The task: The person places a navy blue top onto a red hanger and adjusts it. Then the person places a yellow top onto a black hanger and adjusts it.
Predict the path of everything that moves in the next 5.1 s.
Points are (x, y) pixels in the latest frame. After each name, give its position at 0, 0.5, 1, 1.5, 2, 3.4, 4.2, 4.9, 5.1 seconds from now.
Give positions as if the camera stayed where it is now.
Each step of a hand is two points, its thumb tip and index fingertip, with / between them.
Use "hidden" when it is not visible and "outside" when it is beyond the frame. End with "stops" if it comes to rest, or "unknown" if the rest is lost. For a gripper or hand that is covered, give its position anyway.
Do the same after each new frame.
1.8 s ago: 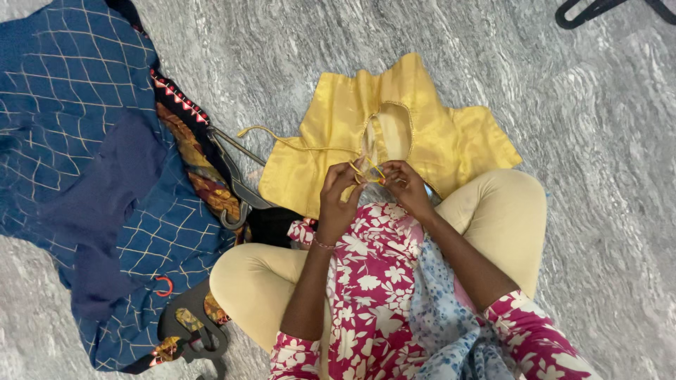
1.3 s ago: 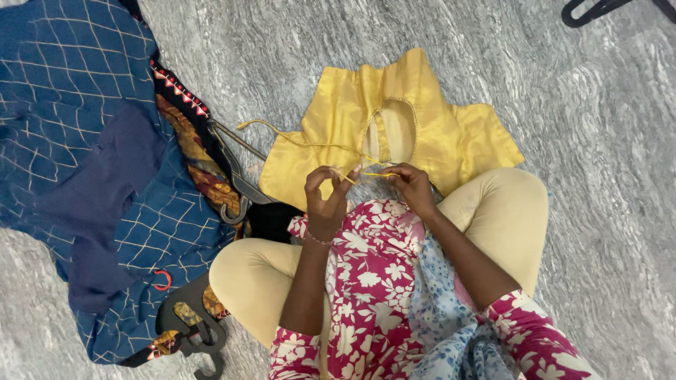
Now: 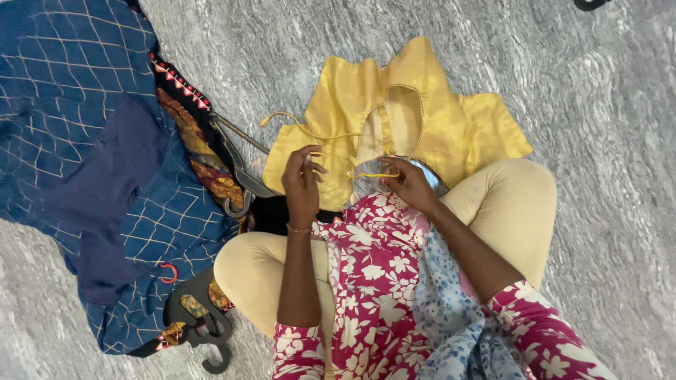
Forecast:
left hand: (309, 157)/(319, 147) (363, 176)/(350, 173) (366, 175)/(361, 174) (367, 181)/(365, 176) (368, 182)/(365, 182) (370, 187)/(368, 184) (360, 180)/(359, 176) (359, 186)/(361, 183) (361, 187)/(363, 184)
right hand: (383, 181)/(380, 161) (375, 183)/(375, 174) (376, 178)/(376, 171) (376, 180)/(374, 172) (372, 182)/(376, 174) (379, 180)/(373, 182) (375, 185)/(371, 181) (374, 179)/(375, 176) (376, 177)/(375, 174)

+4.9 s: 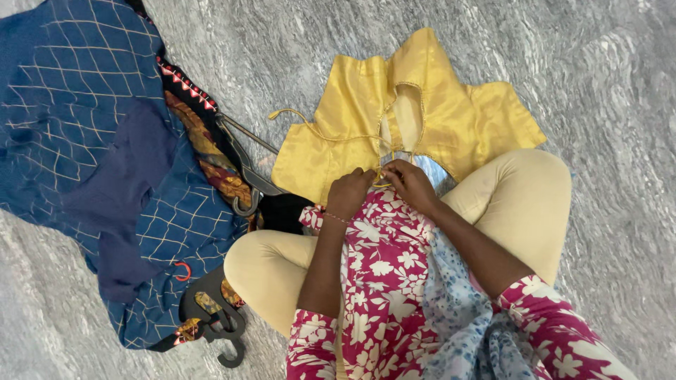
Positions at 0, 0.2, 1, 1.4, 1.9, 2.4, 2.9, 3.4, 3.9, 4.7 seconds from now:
left hand: (371, 181)/(372, 177) (373, 181)/(375, 179) (370, 171)/(371, 168) (318, 145)/(323, 143) (168, 189)/(163, 179) (348, 181)/(356, 157) (360, 173)/(356, 169) (378, 189)/(387, 179) (382, 183)/(382, 174) (351, 171)/(348, 170)
right hand: (386, 173)/(386, 169) (388, 171)/(387, 168) (389, 169)/(385, 169) (395, 165)/(391, 165) (420, 153)/(414, 144) (399, 175)/(391, 165) (406, 176)/(402, 168) (429, 157)/(415, 141) (417, 134)/(417, 134) (530, 108)/(529, 105)

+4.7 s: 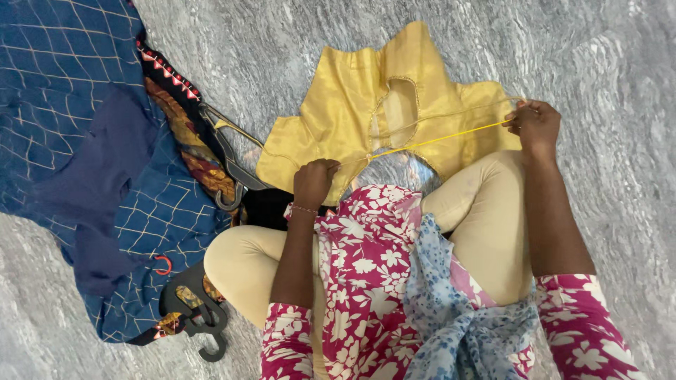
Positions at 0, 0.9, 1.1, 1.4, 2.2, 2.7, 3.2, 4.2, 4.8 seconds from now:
left hand: (339, 167)/(337, 166) (343, 163)/(342, 156) (327, 142)/(321, 125) (324, 96)/(304, 72) (371, 137)/(358, 120) (361, 175)/(350, 162) (362, 183)/(358, 176) (354, 158)/(356, 162) (379, 155)/(395, 157)
right hand: (520, 108)/(518, 105) (540, 117)/(603, 107) (528, 103)/(566, 81) (458, 72)/(469, 65) (429, 95)/(429, 88) (423, 151)/(418, 140) (417, 165)/(414, 153) (456, 147)/(451, 149) (404, 169)/(399, 159)

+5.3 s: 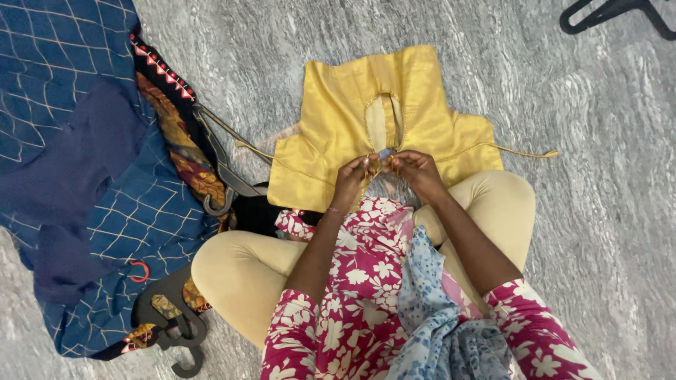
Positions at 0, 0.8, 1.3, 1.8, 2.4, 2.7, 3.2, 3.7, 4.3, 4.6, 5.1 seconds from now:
yellow top with tie strings: (382, 122) (380, 126) (383, 132) (375, 130) (374, 129) (374, 128) (372, 128) (372, 127) (372, 132) stops
left hand: (367, 161)/(376, 157) (379, 177)/(376, 177) (341, 162)/(331, 138) (331, 163)/(319, 151) (373, 177)/(370, 175) (366, 168)/(370, 167) (360, 166)/(363, 164) (352, 162)/(356, 161) (362, 166)/(369, 165) (374, 175)/(375, 173) (375, 178)/(377, 178)
right hand: (397, 161)/(390, 160) (391, 171)/(398, 172) (397, 172)/(398, 141) (399, 167)/(396, 157) (401, 173)/(395, 163) (398, 168)/(399, 166) (396, 168)/(394, 166) (398, 162)/(397, 162) (387, 171)/(383, 165) (384, 173)/(380, 167) (385, 174)/(380, 170)

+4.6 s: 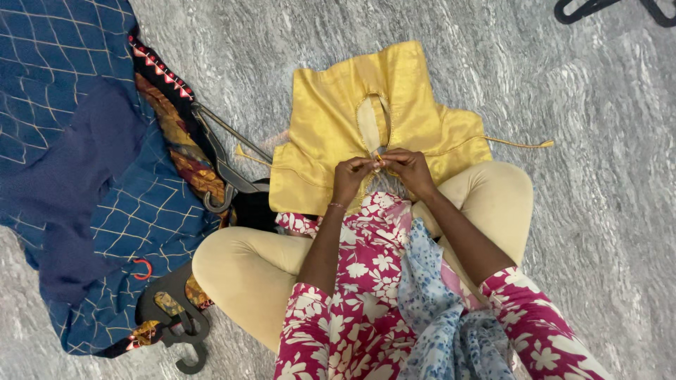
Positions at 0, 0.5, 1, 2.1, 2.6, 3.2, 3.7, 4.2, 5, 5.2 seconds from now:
left hand: (374, 164)/(376, 163) (376, 168)/(378, 168) (375, 164)/(377, 160) (379, 167)/(375, 164) (379, 166)/(372, 159) (374, 162)/(360, 147) (375, 160)/(364, 150) (372, 154)/(378, 155) (339, 148)/(339, 150) (343, 152)/(339, 149)
right hand: (384, 162)/(380, 156) (385, 163)/(380, 159) (387, 160)/(382, 152) (383, 164)/(380, 159) (384, 159)/(380, 157) (383, 167)/(384, 161) (380, 166)/(388, 160) (381, 168)/(382, 162) (396, 162)/(399, 159) (410, 158)/(417, 138)

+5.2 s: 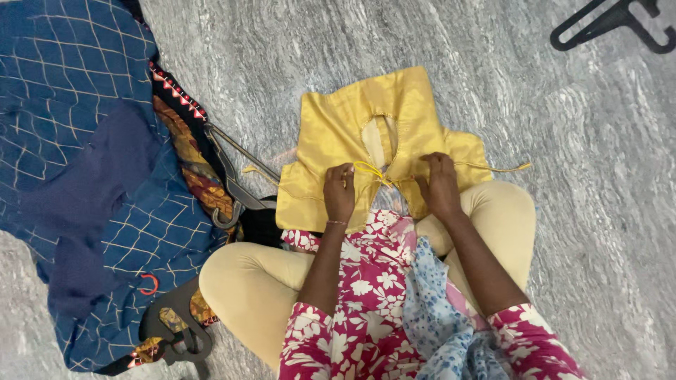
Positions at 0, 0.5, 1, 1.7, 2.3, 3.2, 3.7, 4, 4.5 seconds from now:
yellow top with tie strings: (378, 145) (382, 144) (383, 137) (394, 114) (379, 115) outside (374, 96) (380, 102) (383, 98)
left hand: (353, 171)/(350, 167) (328, 221)/(335, 208) (325, 188)/(326, 178) (340, 182)/(321, 156) (355, 109)/(364, 95) (173, 2)/outside (314, 184)/(311, 177) (328, 164)/(306, 136) (302, 160)/(285, 133)
right hand: (418, 178)/(425, 159) (436, 186)/(452, 152) (438, 184)/(447, 145) (483, 117)/(501, 102) (390, 214)/(407, 145) outside (480, 144)/(476, 135) (437, 136)/(446, 109) (431, 151)/(435, 122)

